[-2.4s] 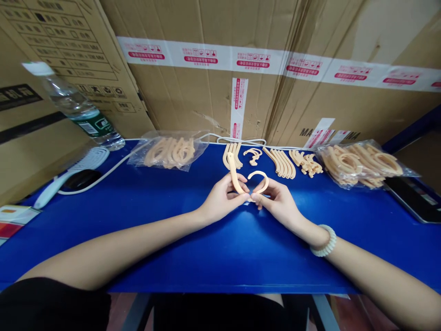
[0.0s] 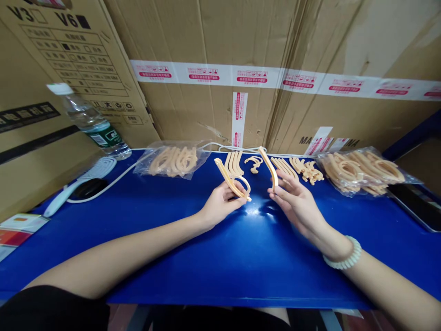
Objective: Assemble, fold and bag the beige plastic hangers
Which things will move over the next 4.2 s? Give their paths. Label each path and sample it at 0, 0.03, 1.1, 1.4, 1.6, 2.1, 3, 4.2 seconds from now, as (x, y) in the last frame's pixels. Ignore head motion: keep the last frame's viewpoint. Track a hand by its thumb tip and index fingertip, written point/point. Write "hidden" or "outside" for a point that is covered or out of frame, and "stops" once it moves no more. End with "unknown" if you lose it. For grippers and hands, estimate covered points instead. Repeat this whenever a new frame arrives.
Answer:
beige plastic hanger arm: (227, 178) (227, 179) (233, 183) (234, 183) (235, 183) (217, 173) (233, 198) (236, 187)
beige plastic hanger hook: (244, 182) (244, 183) (244, 188) (247, 187) (250, 183) (242, 163) (256, 184) (255, 172)
beige plastic hanger arm: (270, 168) (270, 168) (273, 188) (273, 189) (274, 189) (273, 186) (276, 204) (278, 189)
left hand: (250, 200)/(242, 191) (251, 201)/(242, 191) (252, 208)/(244, 193) (253, 207)/(244, 193) (253, 207)/(244, 191) (240, 188)/(230, 181) (228, 198)/(223, 196) (224, 180)/(219, 185)
right hand: (273, 187)/(276, 173) (271, 190)/(273, 175) (257, 204)/(256, 191) (256, 204)/(258, 196) (255, 205)/(258, 199) (272, 189)/(276, 184) (290, 203)/(290, 204) (300, 182)/(303, 186)

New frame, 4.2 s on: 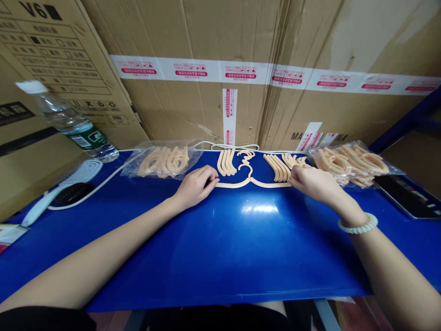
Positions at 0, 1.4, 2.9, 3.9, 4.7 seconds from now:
left hand: (217, 178)/(211, 184) (213, 175)/(210, 181) (216, 176)/(208, 183) (217, 179)/(218, 175) (219, 179)/(226, 169)
right hand: (292, 177)/(296, 181) (296, 175)/(297, 178) (295, 167)/(293, 166) (302, 189)/(302, 195) (297, 174)/(301, 179)

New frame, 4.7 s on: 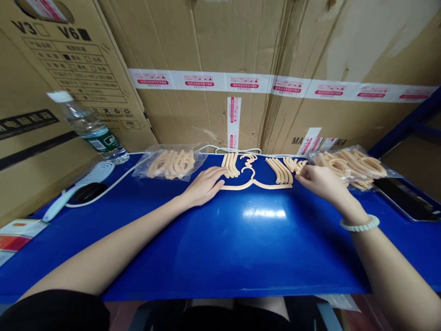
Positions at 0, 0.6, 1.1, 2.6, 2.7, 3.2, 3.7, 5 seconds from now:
beige plastic hanger arm: (224, 163) (222, 163) (220, 164) (225, 188) (224, 191) (227, 196) (228, 196) (225, 181)
beige plastic hanger hook: (251, 156) (253, 156) (253, 157) (261, 177) (259, 176) (260, 179) (263, 181) (248, 175)
left hand: (223, 180)/(230, 172) (220, 177)/(228, 176) (219, 177)/(225, 178) (245, 199)/(234, 199) (245, 198)/(233, 201) (246, 200)/(235, 208) (248, 204)/(238, 206) (249, 198)/(237, 189)
right hand: (297, 177)/(301, 182) (257, 161)/(253, 156) (252, 158)/(250, 158) (253, 190)/(252, 193) (252, 192)/(250, 194) (252, 197)/(255, 197) (250, 197)/(255, 198) (277, 177)/(273, 180)

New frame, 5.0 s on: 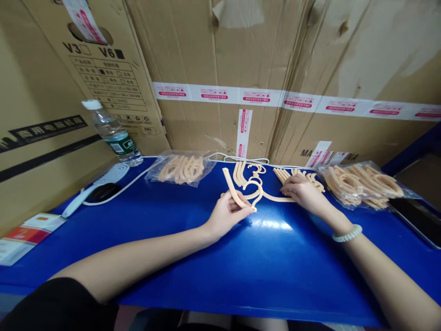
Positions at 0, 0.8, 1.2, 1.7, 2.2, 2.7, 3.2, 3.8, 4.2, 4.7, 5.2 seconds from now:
beige plastic hanger arm: (234, 192) (234, 193) (234, 194) (234, 194) (235, 195) (233, 196) (223, 179) (241, 204) stops
beige plastic hanger hook: (256, 188) (256, 189) (257, 196) (255, 194) (254, 192) (253, 190) (248, 164) (262, 188) stops
beige plastic hanger arm: (280, 177) (261, 178) (282, 187) (277, 196) (278, 197) (279, 199) (274, 190) (280, 206) stops
left hand: (255, 210)/(244, 200) (254, 211)/(243, 200) (253, 211)/(242, 199) (255, 215)/(243, 199) (257, 216)/(242, 200) (256, 213)/(241, 201) (231, 182)/(224, 177) (231, 203)/(227, 202) (231, 202)/(235, 194) (231, 200)/(233, 198) (224, 190)/(216, 192)
right hand: (284, 190)/(280, 193) (278, 187)/(277, 186) (263, 202)/(263, 198) (257, 214)/(258, 209) (256, 216)/(258, 213) (253, 217)/(258, 211) (285, 195)/(286, 189) (295, 208)/(296, 205) (293, 207)/(295, 201) (292, 205)/(297, 201) (301, 175)/(313, 179)

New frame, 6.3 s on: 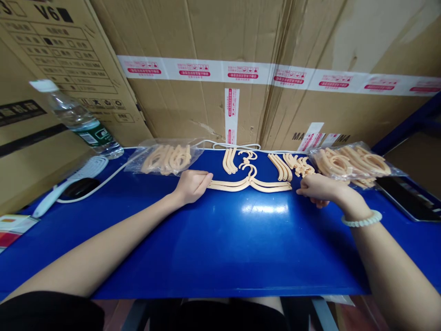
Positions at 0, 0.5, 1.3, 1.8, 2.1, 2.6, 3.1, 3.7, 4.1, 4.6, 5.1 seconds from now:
beige plastic hanger arm: (225, 161) (225, 161) (225, 161) (225, 161) (225, 161) (219, 162) (213, 162) (234, 190) (236, 186) (218, 193) (219, 195)
beige plastic hanger hook: (250, 153) (250, 153) (250, 153) (250, 153) (250, 153) (250, 153) (249, 151) (263, 189) (253, 184) (263, 177) (259, 179)
left hand: (211, 174)/(201, 189) (212, 174)/(202, 189) (214, 174)/(211, 181) (223, 183)/(229, 167) (223, 179)/(230, 169) (212, 170)/(224, 171) (213, 171)/(220, 175) (236, 186)/(241, 189) (245, 206)/(233, 188) (244, 201)/(230, 203) (243, 203)/(230, 207)
right hand: (296, 192)/(307, 196) (298, 192)/(307, 200) (298, 192)/(310, 201) (298, 191)/(310, 202) (282, 173)/(288, 180) (256, 158)/(252, 157) (256, 150)/(255, 151) (264, 182)/(262, 181) (250, 200)/(257, 188) (252, 195)/(252, 194) (251, 197)/(251, 196)

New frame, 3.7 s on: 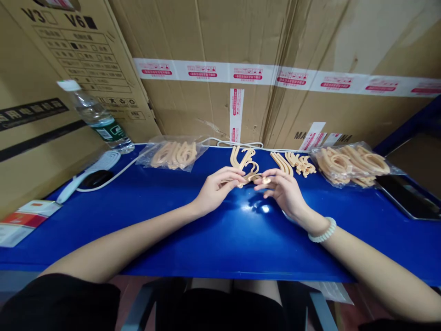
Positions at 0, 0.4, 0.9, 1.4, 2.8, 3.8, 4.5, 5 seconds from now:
beige plastic hanger arm: (238, 179) (240, 178) (223, 184) (224, 186) (227, 182) (230, 178) stops
beige plastic hanger hook: (264, 181) (255, 176) (264, 170) (261, 172) (259, 176) (244, 172) (240, 175) (241, 176)
beige plastic hanger arm: (279, 163) (279, 163) (279, 163) (279, 163) (279, 163) (277, 162) (259, 158) (268, 165)
left hand: (239, 179)/(244, 182) (248, 198)/(236, 182) (247, 194)/(233, 196) (245, 195)/(233, 198) (248, 197)/(237, 193) (249, 194)/(238, 185) (250, 195)/(239, 185) (249, 199)/(240, 188)
right hand: (266, 176)/(264, 176) (252, 192)/(259, 182) (254, 188)/(254, 187) (253, 189)/(253, 189) (248, 193)/(252, 193) (281, 174)/(276, 174) (276, 165)/(272, 165) (256, 189)/(254, 184)

